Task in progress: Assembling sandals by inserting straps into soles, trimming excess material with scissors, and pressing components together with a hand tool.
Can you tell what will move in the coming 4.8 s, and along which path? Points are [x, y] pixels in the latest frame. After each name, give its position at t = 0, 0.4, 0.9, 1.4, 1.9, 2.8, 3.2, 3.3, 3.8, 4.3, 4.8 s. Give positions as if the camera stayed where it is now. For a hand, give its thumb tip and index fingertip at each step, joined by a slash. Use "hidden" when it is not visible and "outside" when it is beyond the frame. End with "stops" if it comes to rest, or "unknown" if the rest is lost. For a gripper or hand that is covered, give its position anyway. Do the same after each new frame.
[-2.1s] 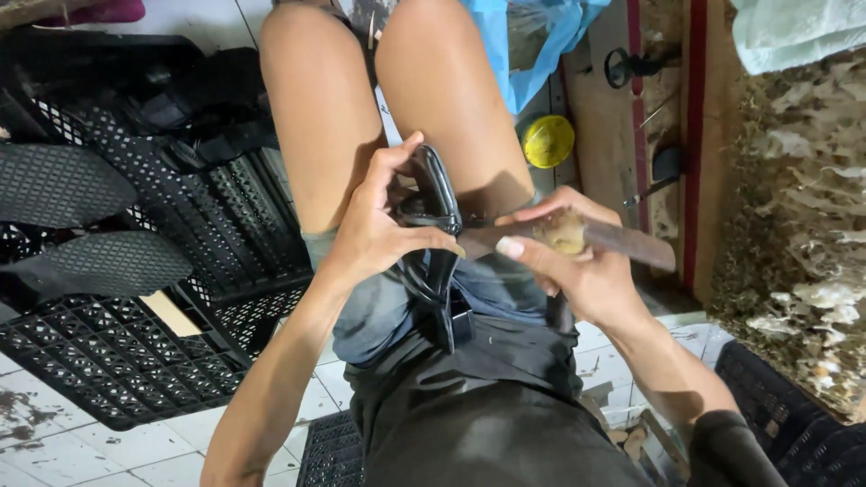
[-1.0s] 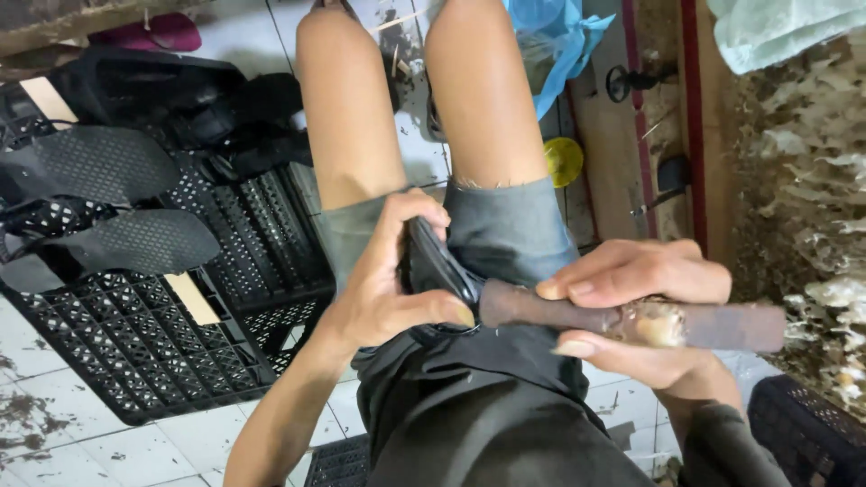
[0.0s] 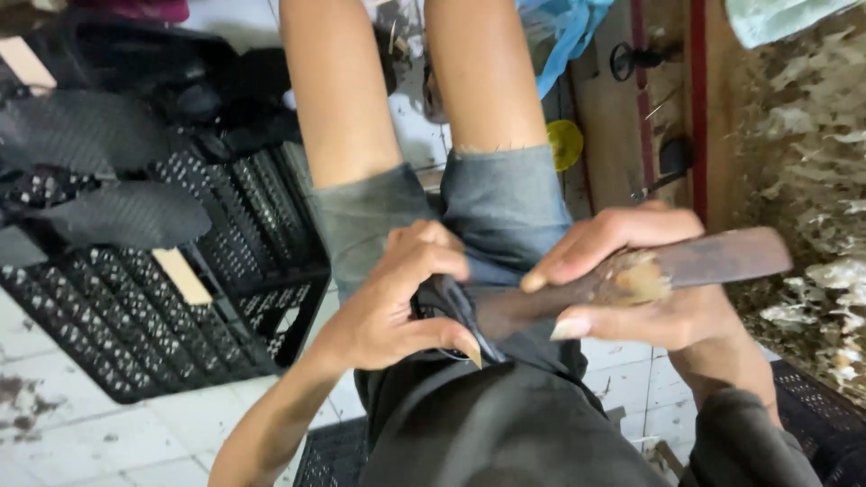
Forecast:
black block-heel strappy sandal: [453, 308] [462, 315] [483, 335] [450, 134] [426, 165] [422, 168] [424, 170] [427, 171] [437, 194] stops
rusty cobbler's hammer: [633, 277] [623, 264] [603, 246] [567, 296] [604, 303] [566, 238] [576, 220] [568, 236] [522, 315] [563, 226] [569, 229]
left hand: [472, 346]/[467, 286] [470, 328]/[474, 294] [490, 341]/[486, 317] [529, 260]/[519, 203] [470, 254]/[446, 219] [453, 250]/[438, 211] [460, 252]/[433, 202] [465, 255]/[439, 203] [470, 237]/[382, 124] [449, 249]/[399, 123] [452, 253]/[401, 124]
right hand: [562, 322]/[549, 272] [543, 320]/[538, 260] [551, 293]/[535, 252] [516, 269]/[535, 249] [534, 293]/[545, 268] [517, 248]/[515, 227] [518, 243]/[520, 209] [506, 271]/[510, 219] [471, 295]/[489, 272] [522, 240]/[517, 223] [525, 248]/[524, 226]

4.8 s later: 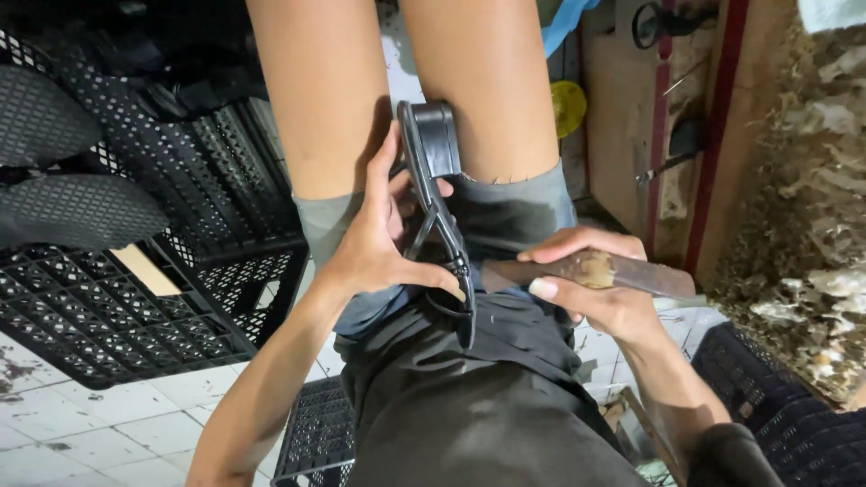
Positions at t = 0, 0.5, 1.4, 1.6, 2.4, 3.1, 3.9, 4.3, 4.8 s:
black block-heel strappy sandal: [437, 219] [439, 221] [436, 219] [435, 219] [440, 229] [431, 217] [439, 220] [439, 217] [428, 194]
rusty cobbler's hammer: [587, 271] [590, 285] [560, 231] [551, 218] [575, 251] [555, 203] [563, 199] [590, 230] [586, 156]
left hand: [452, 288]/[393, 129] [457, 284]/[388, 131] [451, 275]/[393, 127] [451, 277]/[399, 130] [432, 250]/[422, 107] [418, 242]/[416, 102] [431, 229]/[427, 117] [417, 179]/[426, 113] [409, 125]/[424, 89]
right hand: [536, 288]/[535, 261] [536, 297]/[538, 270] [514, 255]/[515, 238] [496, 258]/[490, 238] [518, 265]/[516, 243] [489, 227]/[489, 199] [490, 223]/[492, 194] [526, 234]/[525, 198] [478, 155]/[487, 131]

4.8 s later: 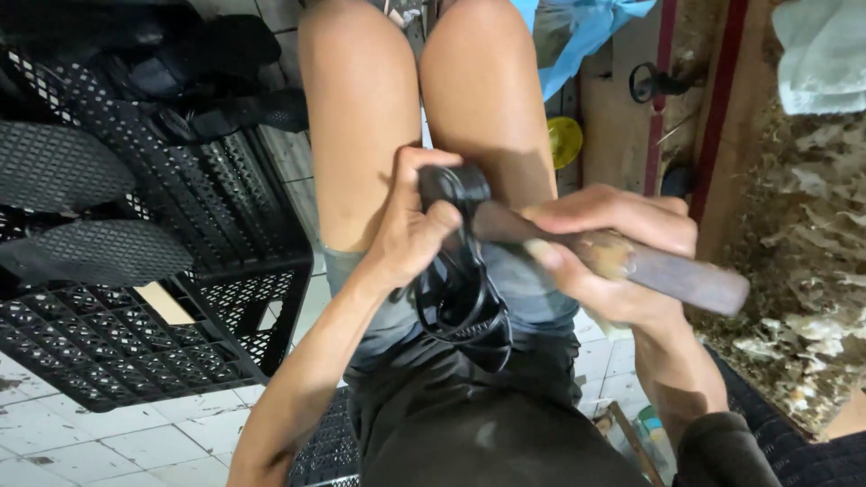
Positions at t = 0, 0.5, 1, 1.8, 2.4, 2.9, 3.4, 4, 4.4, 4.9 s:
black block-heel strappy sandal: [460, 264] [472, 311] [498, 358] [501, 388] [465, 406] [465, 357] [459, 277] [474, 291] [462, 286] [458, 279]
rusty cobbler's hammer: [606, 254] [778, 357] outside outside [721, 458] [698, 434] [569, 287] [598, 309] [583, 324] [555, 320]
left hand: [449, 210]/[455, 166] [505, 342]/[483, 229] [534, 411]/[511, 314] [536, 432]/[510, 351] [481, 405]/[497, 370] [449, 242]/[496, 260] [420, 139]/[469, 173] [474, 251]/[461, 168] [468, 282]/[449, 175] [473, 264]/[454, 161]
right hand: [512, 244]/[520, 223] [631, 351]/[633, 316] outside/[613, 483] outside [644, 460]/[635, 416] [595, 405]/[595, 392] [520, 274]/[514, 260] [550, 297]/[544, 280] [542, 310]/[535, 290] [518, 300]/[514, 290]

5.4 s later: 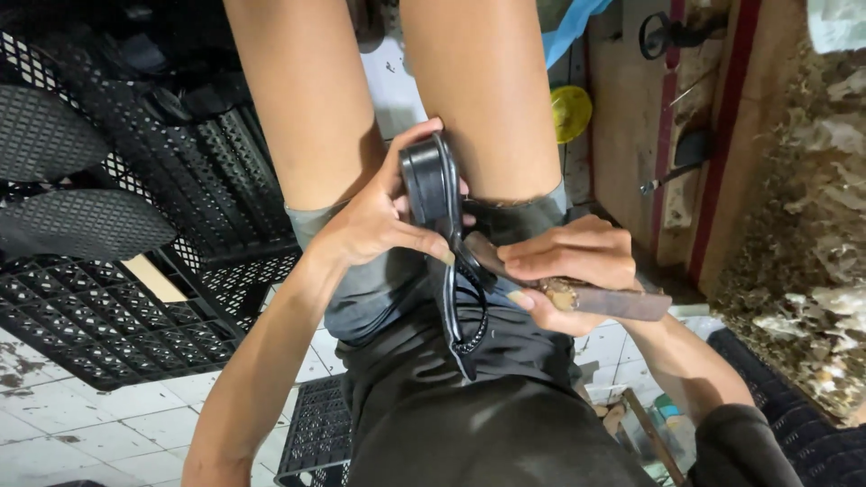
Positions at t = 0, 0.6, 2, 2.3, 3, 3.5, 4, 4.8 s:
black block-heel strappy sandal: [447, 250] [444, 251] [446, 258] [452, 252] [460, 250] [451, 252] [436, 235] [377, 271]
rusty cobbler's hammer: [562, 292] [550, 295] [556, 308] [554, 301] [570, 304] [555, 355] [538, 294] outside
left hand: [459, 269]/[441, 124] [456, 274]/[443, 126] [451, 311]/[421, 142] [458, 307]/[436, 168] [462, 317]/[438, 175] [463, 351]/[445, 208] [449, 332]/[428, 203] [348, 243]/[410, 205]
right hand: [520, 285]/[504, 271] [504, 285]/[495, 275] [512, 301]/[507, 284] [505, 293]/[504, 286] [516, 303]/[515, 294] [510, 353]/[502, 341] [487, 288]/[486, 281] unknown

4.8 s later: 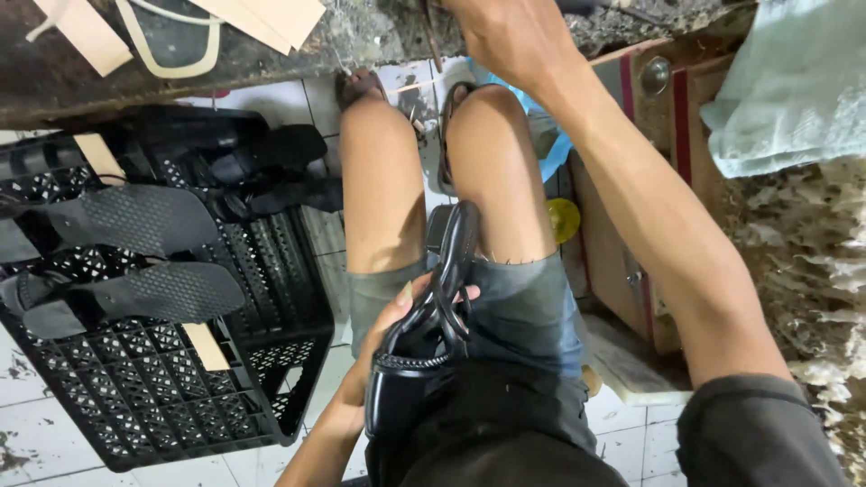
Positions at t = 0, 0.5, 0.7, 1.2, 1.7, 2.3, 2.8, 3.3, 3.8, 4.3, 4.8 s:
black block-heel strappy sandal: [426, 318] [422, 321] [416, 310] [471, 273] [466, 313] [471, 329] [483, 330] [457, 317] [470, 328] [489, 337] [504, 349]
rusty cobbler's hammer: [478, 147] [436, 28] stops
left hand: [410, 293]/[450, 272] [409, 290]/[424, 246] [408, 279]/[415, 249] [437, 322]/[438, 310] [478, 336]/[462, 352] [476, 344]/[474, 343] [507, 366]/[496, 346] [472, 332]/[449, 364] [492, 355]/[478, 370] [500, 367]/[484, 380] [496, 359]/[463, 352]

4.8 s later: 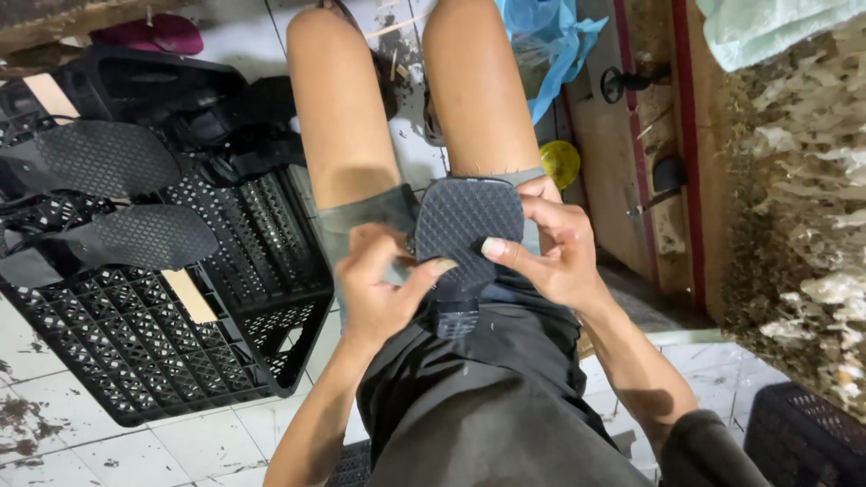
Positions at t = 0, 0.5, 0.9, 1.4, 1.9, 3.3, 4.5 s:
black block-heel strappy sandal: [464, 252] [456, 255] [454, 251] [453, 250] [459, 229] [383, 156] outside
left hand: [453, 262]/[420, 258] [450, 233]/[421, 240] [449, 230]/[420, 230] [456, 233]/[430, 231] [451, 256]/[411, 232] [405, 206]/[385, 164] outside
right hand: [483, 248]/[498, 233] [471, 233]/[488, 227] [466, 216]/[479, 217] [436, 207]/[448, 208] [473, 179]/[464, 141] [463, 223]/[466, 224] outside

